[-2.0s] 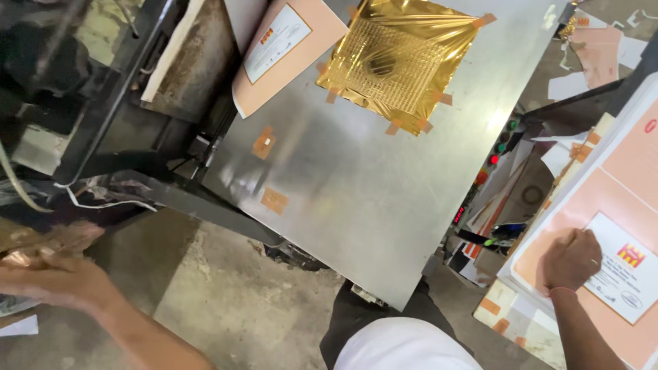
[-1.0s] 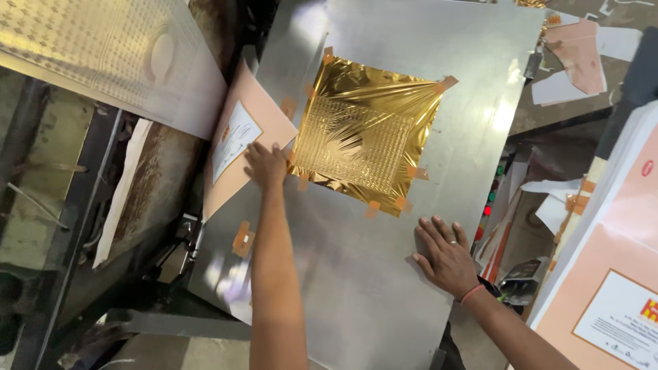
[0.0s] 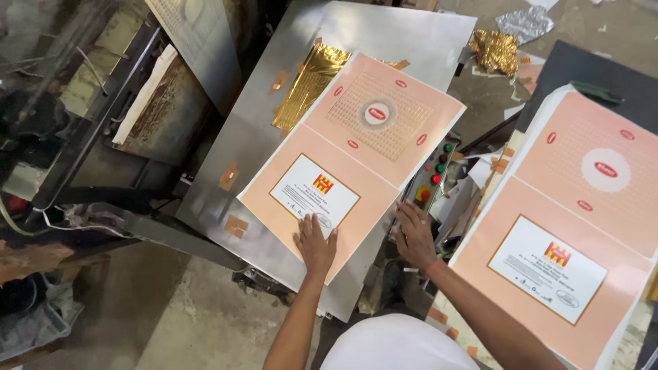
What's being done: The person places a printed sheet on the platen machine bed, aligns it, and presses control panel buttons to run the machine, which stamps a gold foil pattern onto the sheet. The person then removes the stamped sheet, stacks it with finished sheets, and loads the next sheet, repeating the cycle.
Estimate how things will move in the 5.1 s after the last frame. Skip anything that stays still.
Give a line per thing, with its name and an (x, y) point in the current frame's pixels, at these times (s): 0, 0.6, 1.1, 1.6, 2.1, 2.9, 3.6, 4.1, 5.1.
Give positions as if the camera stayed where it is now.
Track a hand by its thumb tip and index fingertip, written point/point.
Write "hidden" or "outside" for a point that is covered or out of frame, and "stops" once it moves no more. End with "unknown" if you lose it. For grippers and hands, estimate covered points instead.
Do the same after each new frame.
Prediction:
peach printed sheet with gold foil pattern: (350, 159) (345, 179) (338, 193) stops
left hand: (337, 229)/(314, 212) (320, 203)/(298, 184) (315, 223)/(293, 202) stops
right hand: (396, 228)/(395, 212) (350, 223)/(348, 193) (368, 153)/(373, 137) (340, 199)/(331, 175) (317, 194)/(306, 175) (354, 130)/(362, 105) (338, 219)/(332, 196) (332, 217)/(321, 197) (325, 199)/(321, 175)

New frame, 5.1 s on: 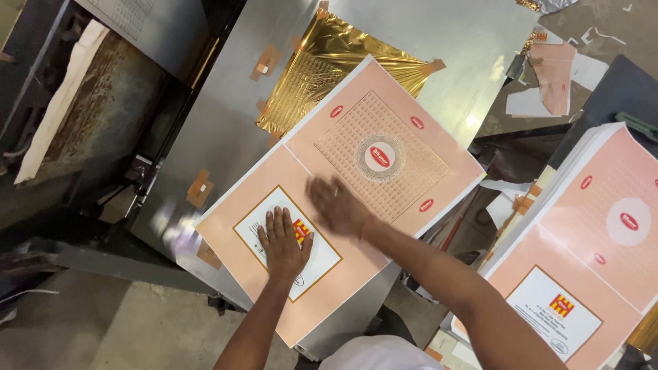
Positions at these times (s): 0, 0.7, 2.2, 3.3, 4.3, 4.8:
right hand: (319, 213)/(315, 183) (376, 147)/(385, 116) (372, 165)/(380, 132) (342, 111)/(349, 81) (370, 199)/(369, 171) (349, 236)/(343, 205)

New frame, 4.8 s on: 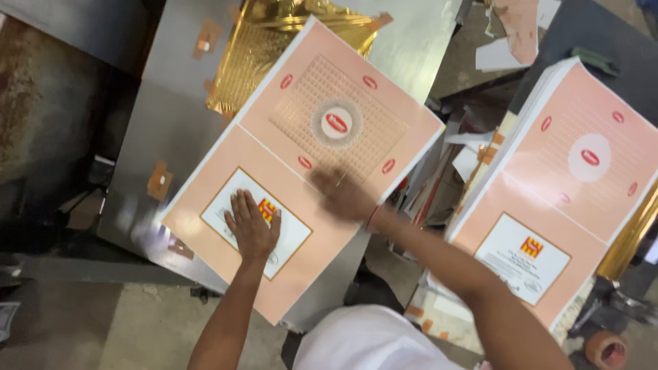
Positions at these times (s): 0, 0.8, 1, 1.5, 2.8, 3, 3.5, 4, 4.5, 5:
peach printed sheet with gold foil pattern: (300, 173) (290, 167) (289, 167) (291, 169) (312, 178) (312, 176) (319, 182) (452, 210) (456, 239) (459, 225)
left hand: (278, 212)/(245, 193) (273, 202)/(240, 182) (273, 202)/(239, 182) (274, 203)/(239, 183) (259, 191)/(234, 176) (253, 164)/(215, 147) (266, 169)/(232, 148) (338, 166)/(318, 140) (324, 169)/(302, 149) (318, 173)/(296, 154)
right hand: (320, 205)/(310, 175) (502, 231)/(450, 205) (502, 226)/(452, 202) (506, 223)/(447, 194) (388, 166)/(388, 162) (381, 176)/(382, 171) (387, 188)/(384, 186) (534, 233)/(542, 221) (548, 248)/(542, 242) (563, 201)/(566, 199)

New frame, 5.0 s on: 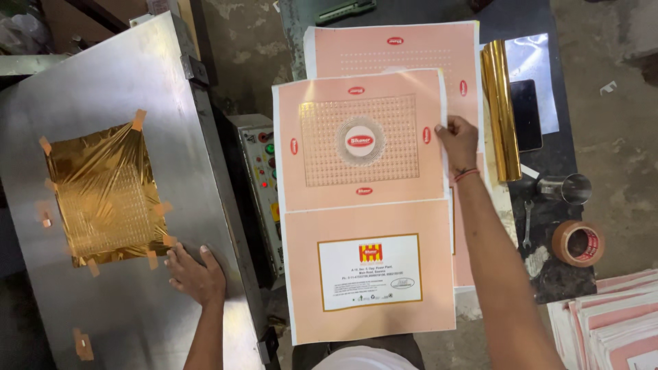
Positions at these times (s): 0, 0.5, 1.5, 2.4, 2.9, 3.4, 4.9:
peach printed sheet with gold foil pattern: (366, 206) (369, 205) (368, 200) (368, 197) (369, 198) (365, 198) outside
left hand: (204, 249)/(177, 245) (207, 247)/(179, 243) (206, 248)/(178, 244) (207, 248)/(179, 244) (209, 242)/(180, 239) (329, 287)/(330, 289) (139, 258)/(146, 246)
right hand: (436, 123)/(441, 118) (450, 126)/(451, 121) (454, 125)/(454, 122) (455, 123)/(456, 117) (482, 152)/(485, 144) (429, 271)/(434, 277) (212, 155)/(208, 143)

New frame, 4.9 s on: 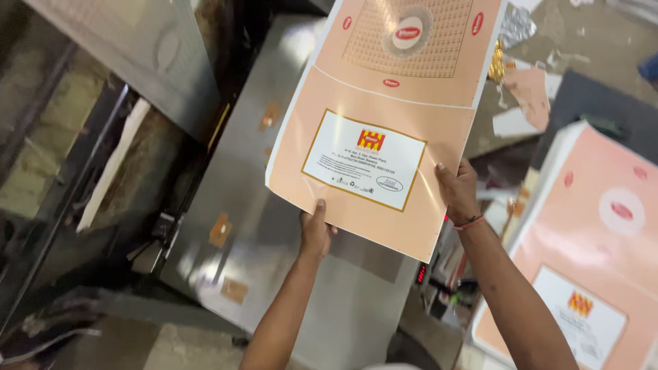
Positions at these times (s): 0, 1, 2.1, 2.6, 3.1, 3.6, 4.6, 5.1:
peach printed sheet with gold foil pattern: (389, 95) outside outside hidden hidden hidden hidden hidden
peach printed sheet without foil: (598, 257) (598, 257) (598, 257) (598, 257) (560, 229) (567, 230) (373, 171) (321, 181)
left hand: (321, 200)/(327, 194) (331, 45)/(311, 30) (386, 333)/(387, 317) (450, 338)/(439, 307) (464, 317)/(445, 287) (471, 302)/(465, 274) (263, 243)/(259, 235) (226, 267)/(223, 259)
right hand: (438, 164)/(439, 153) (428, 5)/outside outside/(501, 369) outside outside (515, 325)/(516, 317) (346, 146)/(349, 120) (337, 171)/(327, 148)

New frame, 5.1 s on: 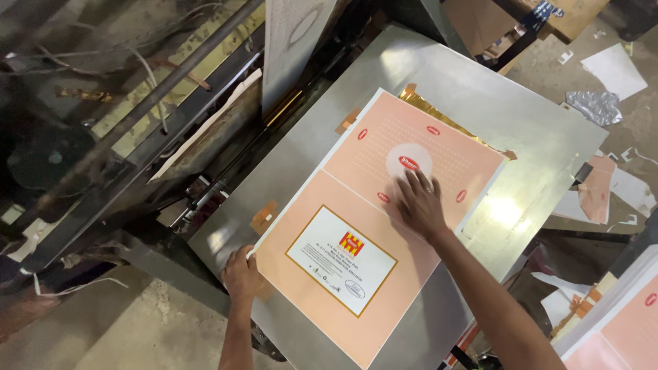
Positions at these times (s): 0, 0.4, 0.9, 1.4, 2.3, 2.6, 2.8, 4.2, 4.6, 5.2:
peach printed sheet without foil: (375, 203) (374, 213) (373, 217) (374, 219) (372, 220) (372, 220) (372, 220) hidden hidden hidden
left hand: (253, 255)/(252, 246) (248, 257)/(245, 250) (232, 251)/(228, 240) (339, 268)/(335, 249) outside outside outside outside outside outside
right hand: (400, 202)/(399, 176) (432, 279)/(437, 257) (435, 296)/(437, 276) (433, 285)/(436, 269) (472, 281)/(497, 261) (460, 257)/(482, 247) (466, 261)/(491, 257) outside outside outside

